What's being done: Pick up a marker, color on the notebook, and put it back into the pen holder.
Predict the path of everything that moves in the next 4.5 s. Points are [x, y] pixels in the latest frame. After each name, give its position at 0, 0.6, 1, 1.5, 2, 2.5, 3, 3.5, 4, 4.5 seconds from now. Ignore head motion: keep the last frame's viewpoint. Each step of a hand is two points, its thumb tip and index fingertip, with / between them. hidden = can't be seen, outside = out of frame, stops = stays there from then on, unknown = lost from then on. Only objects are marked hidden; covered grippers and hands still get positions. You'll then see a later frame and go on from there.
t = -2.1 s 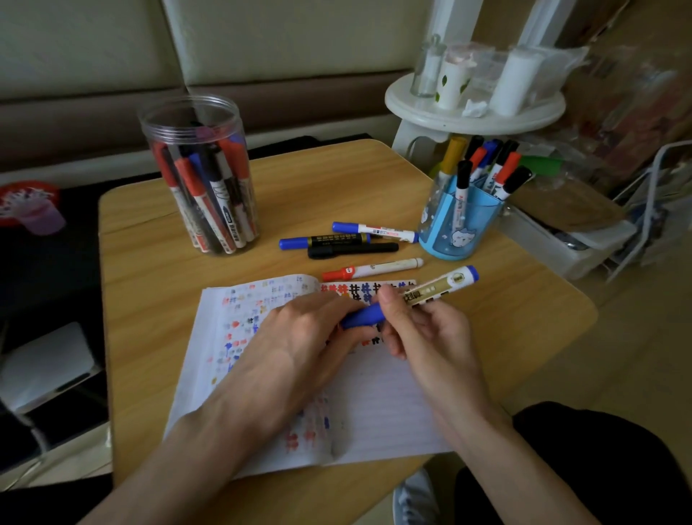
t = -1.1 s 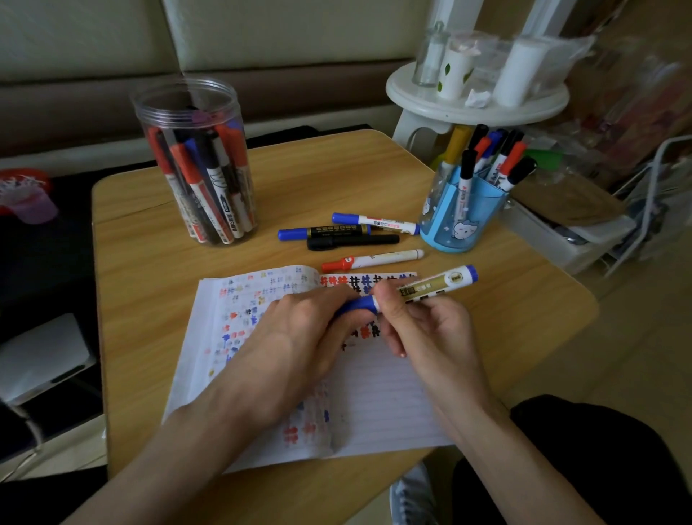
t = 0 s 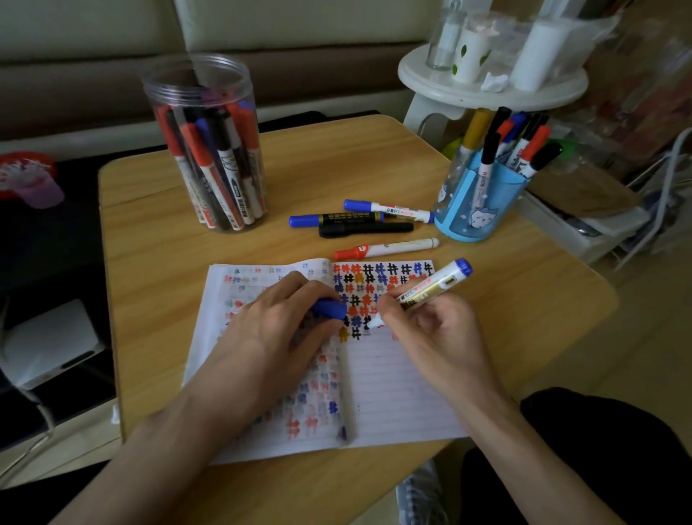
white marker with gold label and blue end: [424, 291] [419, 295] [424, 294] [422, 296] [438, 284] [437, 278] [451, 291] [685, 315] outside hidden
blue cap of white marker: [330, 308] [329, 309] [329, 308] [329, 308] [335, 304] [365, 298] [383, 304] [613, 333] outside hidden
left hand: [341, 321]/[343, 298] [338, 320]/[341, 297] [339, 320]/[341, 298] [341, 320]/[344, 296] [342, 312]/[351, 290] [377, 303]/[382, 290] [402, 312]/[403, 295] [524, 374]/[492, 321] outside/[641, 359] [442, 334]/[426, 299]
right hand: [379, 304]/[381, 310] [376, 309]/[378, 318] [380, 307]/[383, 314] [377, 310]/[379, 319] [398, 293]/[394, 290] [429, 279]/[400, 287] [439, 296]/[417, 295] [666, 311]/[674, 306] outside [547, 318]/[559, 302]

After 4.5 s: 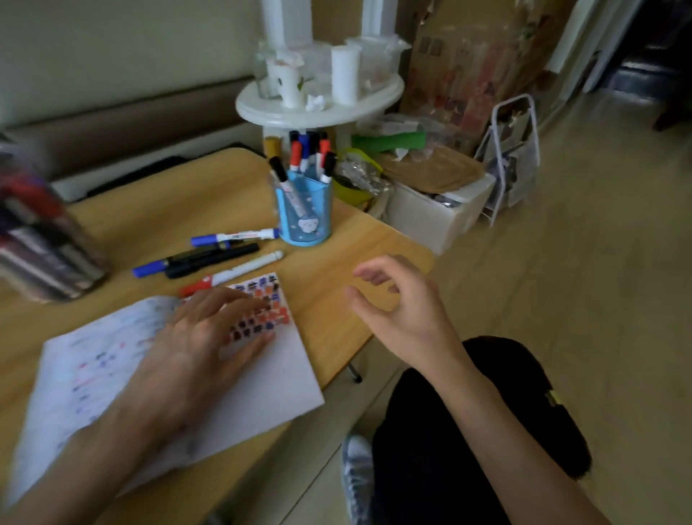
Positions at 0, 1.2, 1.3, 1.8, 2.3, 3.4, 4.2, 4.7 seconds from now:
red and white retractable marker: [232, 273] [211, 288] [208, 279] [250, 260] [222, 295] [239, 288] [241, 287] [249, 304]
left hand: [261, 335]/[255, 309] [153, 349]/[146, 307] [159, 347]/[152, 306] [154, 348]/[150, 300] [160, 346]/[153, 301] [159, 346]/[157, 303] [147, 369]/[167, 318] [166, 376]/[167, 313]
right hand: [341, 295]/[347, 279] [200, 295]/[195, 282] [203, 288]/[186, 271] [238, 244]/[228, 192] [210, 271]/[208, 222] [221, 265]/[230, 240] [215, 294]/[218, 293] [211, 325]/[211, 318]

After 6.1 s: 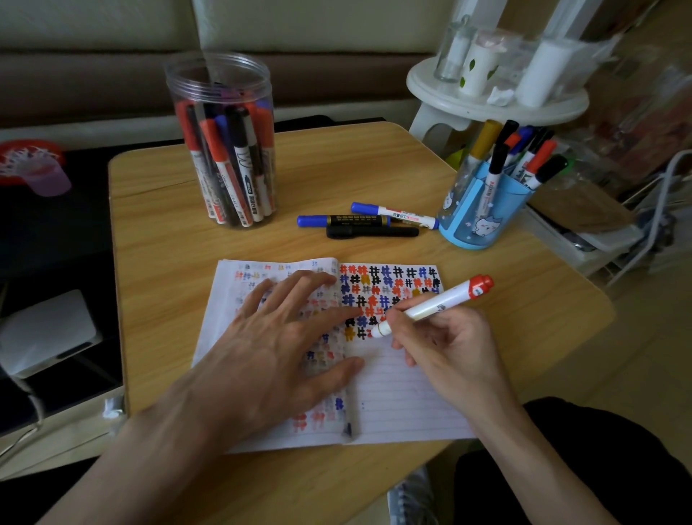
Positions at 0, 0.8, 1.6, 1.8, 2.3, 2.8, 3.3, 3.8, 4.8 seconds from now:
red and white retractable marker: [432, 306] [437, 304] [444, 287] [459, 285] [478, 289] [504, 251] [595, 133] [548, 167] [509, 177]
left hand: [362, 361]/[363, 297] [362, 361]/[364, 294] [389, 340]/[380, 285] [399, 338]/[388, 289] [430, 355]/[407, 284] [444, 350]/[418, 273] [460, 339]/[438, 255] [469, 325]/[439, 248] [411, 280]/[382, 234]
right hand: [391, 320]/[389, 321] [395, 317]/[393, 318] [421, 297]/[487, 223] [434, 295]/[499, 224] [459, 291]/[515, 228] [479, 267]/[530, 212] [546, 143]/[547, 150] [522, 160]/[529, 171] [394, 223]/[398, 200]

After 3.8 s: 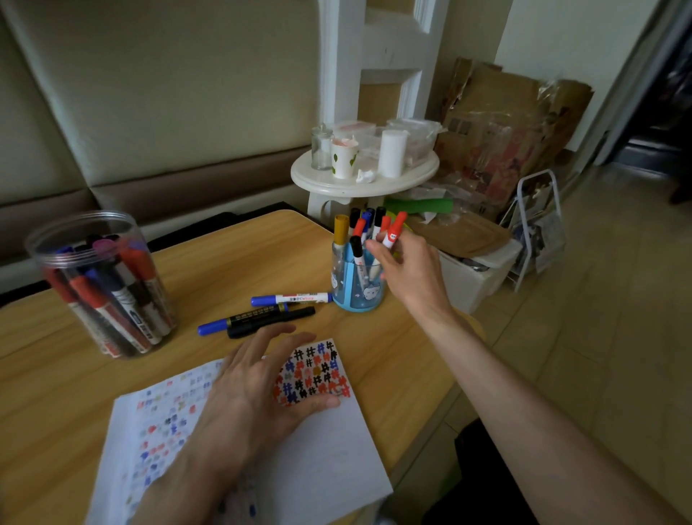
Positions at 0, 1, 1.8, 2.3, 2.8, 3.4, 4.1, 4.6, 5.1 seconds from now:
red and white retractable marker: [387, 242] [362, 255] stops
all-black marker: [272, 320] [272, 320] [282, 352] [318, 363] [370, 329] [362, 341] [336, 372] stops
black marker cap: [242, 329] hidden [230, 369] [269, 391] [235, 387] [243, 383] [248, 391] stops
left hand: [338, 402]/[317, 331] [289, 373]/[264, 333] [227, 377]/[232, 357] [269, 399]/[282, 390] [240, 391]/[252, 378] [250, 386]/[258, 375] [255, 394]/[263, 378] stops
right hand: [366, 242]/[375, 248] [282, 315]/[281, 293] [274, 366]/[271, 352] [289, 379]/[286, 390] [338, 341]/[331, 350] [323, 367]/[319, 365] [294, 406]/[293, 399] [297, 407]/[294, 402] [294, 414]/[291, 410]

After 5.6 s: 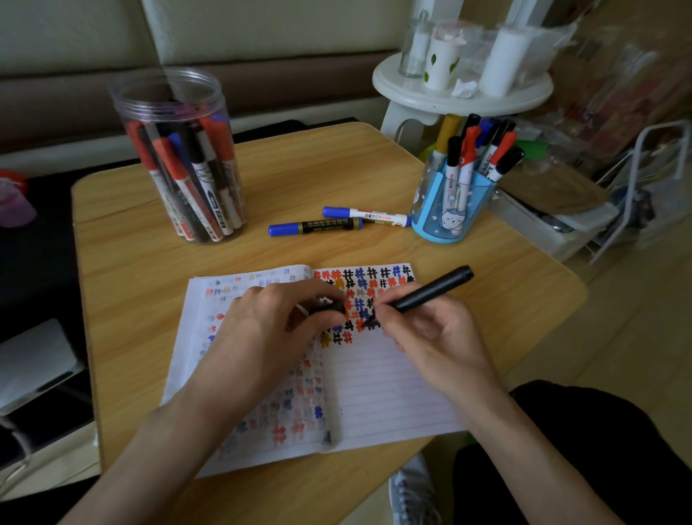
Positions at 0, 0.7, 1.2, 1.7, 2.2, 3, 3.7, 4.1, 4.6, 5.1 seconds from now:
all-black marker: [421, 294] [421, 289] [433, 291] [431, 288] [540, 286] hidden hidden hidden hidden hidden
black marker cap: [329, 308] [349, 301] [362, 301] [363, 304] [485, 311] hidden hidden hidden hidden hidden
black and gold marker with blue end: [325, 225] [325, 225] [325, 225] [325, 225] [325, 225] [325, 225] [325, 225] [325, 225] [329, 236] [363, 260]
blue cap of black and gold marker: [283, 229] [283, 229] [283, 229] [283, 229] [283, 229] [283, 229] [283, 229] [283, 229] [286, 235] [317, 275]
left hand: [347, 314]/[352, 294] [367, 304]/[367, 288] [371, 306]/[384, 284] [379, 307]/[389, 292] [492, 333]/[475, 286] [656, 370]/[626, 332] [317, 298]/[322, 281] [302, 294]/[298, 271] [297, 287]/[291, 261] [308, 268]/[316, 256]
right hand: [381, 316]/[379, 306] [398, 298]/[388, 293] [402, 303]/[395, 292] [400, 305]/[392, 292] [558, 255]/[528, 266] [684, 314]/[680, 312] [350, 254]/[354, 244] [325, 240]/[332, 210] [328, 243]/[335, 227] [371, 265]/[371, 250]

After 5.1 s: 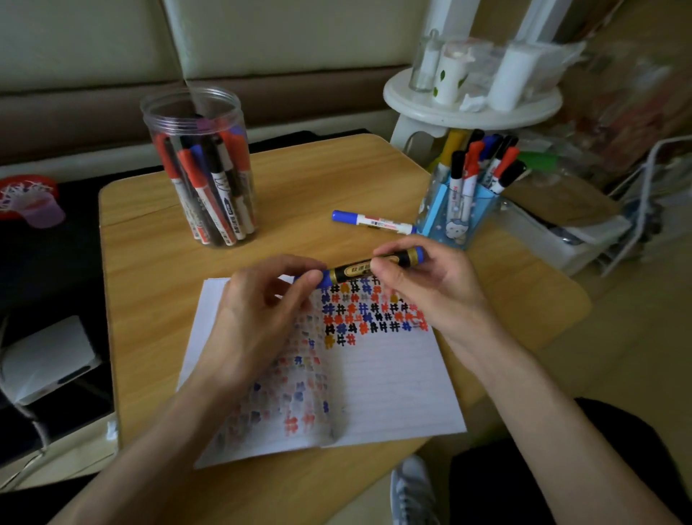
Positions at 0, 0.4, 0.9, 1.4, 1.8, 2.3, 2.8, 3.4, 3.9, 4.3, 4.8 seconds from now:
black and gold marker with blue end: [368, 266] [428, 253] [421, 294] [412, 299] [413, 300] [414, 299] [413, 300] [428, 287] [431, 281] [430, 288] [428, 278]
blue cap of black and gold marker: [323, 279] [344, 289] [315, 306] [313, 310] [315, 312] [316, 313] [317, 311] [340, 306] [353, 289] [365, 295] [373, 297]
left hand: [315, 273]/[323, 262] [341, 285]/[355, 291] [328, 315]/[330, 295] [327, 319]/[325, 301] [328, 323]/[329, 301] [330, 323]/[329, 301] [331, 321]/[329, 299] [346, 314]/[349, 298] [359, 297]/[367, 281] [373, 301]/[381, 287] [382, 308]/[387, 289]
right hand: [375, 271]/[375, 257] [408, 257]/[400, 265] [396, 302]/[388, 304] [378, 312]/[379, 316] [380, 313]/[383, 319] [381, 313]/[381, 313] [379, 313]/[379, 317] [397, 292]/[394, 290] [411, 290]/[397, 278] [402, 299]/[391, 288] [435, 280]/[426, 272]

